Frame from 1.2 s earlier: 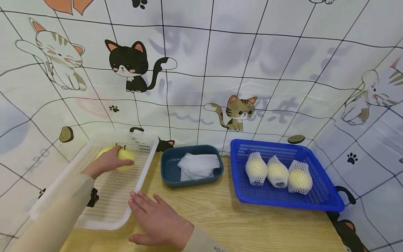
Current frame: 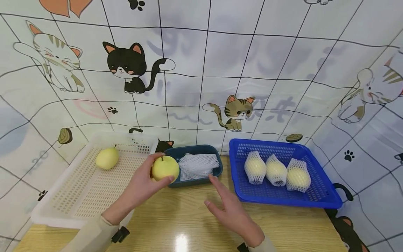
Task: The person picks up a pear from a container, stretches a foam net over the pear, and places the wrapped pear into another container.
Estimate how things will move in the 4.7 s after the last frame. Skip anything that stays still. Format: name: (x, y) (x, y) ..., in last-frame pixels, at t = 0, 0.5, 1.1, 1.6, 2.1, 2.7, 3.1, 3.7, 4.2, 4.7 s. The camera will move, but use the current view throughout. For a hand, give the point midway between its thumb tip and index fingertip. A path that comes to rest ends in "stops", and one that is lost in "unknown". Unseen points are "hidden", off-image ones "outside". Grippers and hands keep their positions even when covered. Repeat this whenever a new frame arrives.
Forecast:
yellow pear: (166, 170) (193, 207) (198, 217) stops
white foam net sleeve: (200, 163) (200, 163) (200, 163) (200, 163) (200, 163) (195, 163) (194, 161) (206, 154) (219, 156) (220, 166)
left hand: (171, 166) (199, 206) (203, 217) (197, 204) (182, 187) unknown
right hand: (209, 188) (218, 189) (217, 192) (208, 179) (198, 164) (197, 163) (200, 159) (213, 155) (228, 154) (230, 163)

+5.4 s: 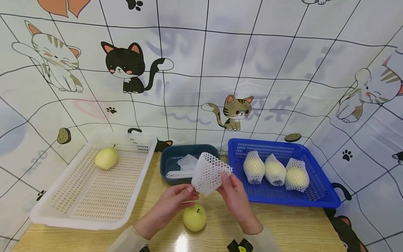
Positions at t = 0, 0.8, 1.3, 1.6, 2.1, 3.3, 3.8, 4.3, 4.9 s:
white foam net sleeve: (210, 174) (200, 179) (204, 198) (210, 201) (200, 198) (201, 203) (198, 210) (197, 212) (196, 213)
left hand: (197, 188) (187, 177) (196, 182) (199, 185) (198, 184) (195, 194) (191, 201) (191, 205) (189, 206)
right hand: (221, 171) (222, 178) (210, 178) (208, 180) (212, 180) (208, 197) (205, 203) stops

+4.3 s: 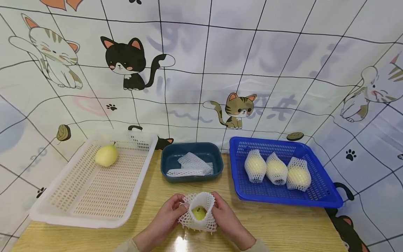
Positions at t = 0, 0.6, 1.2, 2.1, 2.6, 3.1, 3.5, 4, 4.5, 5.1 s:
yellow pear: (197, 216) (197, 216) (197, 215) (196, 217) (196, 219) (197, 219) (197, 220) (197, 208) (195, 198) (195, 196)
white foam net sleeve: (198, 211) (197, 212) (196, 213) (196, 214) (196, 214) (196, 215) (197, 216) (196, 203) (194, 195) (194, 193)
left hand: (192, 204) (190, 205) (186, 209) (186, 211) (186, 214) (199, 219) (200, 220) (198, 208) (197, 198) (196, 194)
right hand: (207, 202) (206, 202) (207, 201) (209, 199) (211, 206) (202, 222) (200, 226) (203, 210) (205, 201) (208, 204)

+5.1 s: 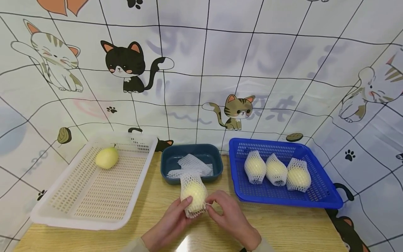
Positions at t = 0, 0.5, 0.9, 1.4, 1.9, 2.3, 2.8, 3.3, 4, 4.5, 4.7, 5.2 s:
yellow pear: (195, 197) (195, 195) (202, 199) (202, 200) (207, 199) (217, 198) (260, 176) (257, 174) (249, 181) stops
white foam net sleeve: (194, 195) (195, 193) (202, 198) (202, 198) (207, 199) (217, 197) (260, 176) (257, 174) (248, 181) stops
left hand: (196, 196) (195, 195) (200, 198) (200, 198) (204, 202) (196, 195) (192, 193) (186, 194) (183, 192) (181, 190) (180, 189) (147, 188)
right hand: (207, 205) (210, 205) (214, 187) (212, 188) (212, 189) (224, 188) (267, 167) (262, 166) (250, 180) stops

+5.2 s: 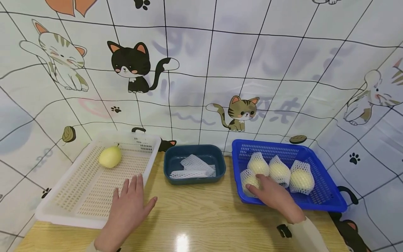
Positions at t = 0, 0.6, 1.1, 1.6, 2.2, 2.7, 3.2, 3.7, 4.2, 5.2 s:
yellow pear: (110, 157) (110, 157) (110, 157) (110, 157) (110, 157) (116, 158) (120, 158) (120, 161) (121, 160) (157, 156)
left hand: (150, 187) (157, 188) (131, 175) (121, 158) (129, 150) (127, 152) (126, 159) (125, 165) (127, 162) (163, 153)
right hand: (254, 181) (231, 178) (165, 200) (140, 206) (139, 207) (137, 208) (137, 208) (137, 208) (137, 207) (194, 182)

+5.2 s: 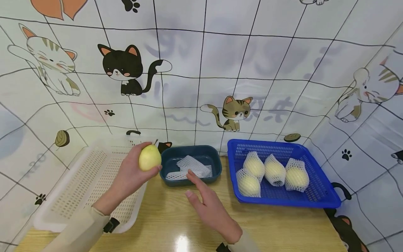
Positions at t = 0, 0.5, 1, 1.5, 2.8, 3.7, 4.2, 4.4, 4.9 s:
yellow pear: (150, 159) (181, 190) (193, 205) (195, 214) (217, 220) (212, 215) (194, 212) stops
left hand: (157, 156) (189, 183) (201, 205) (199, 214) (188, 200) (217, 216) (197, 211) stops
right hand: (189, 183) (210, 187) (213, 195) (212, 201) (204, 173) (229, 186) (206, 207) (201, 212) (202, 213)

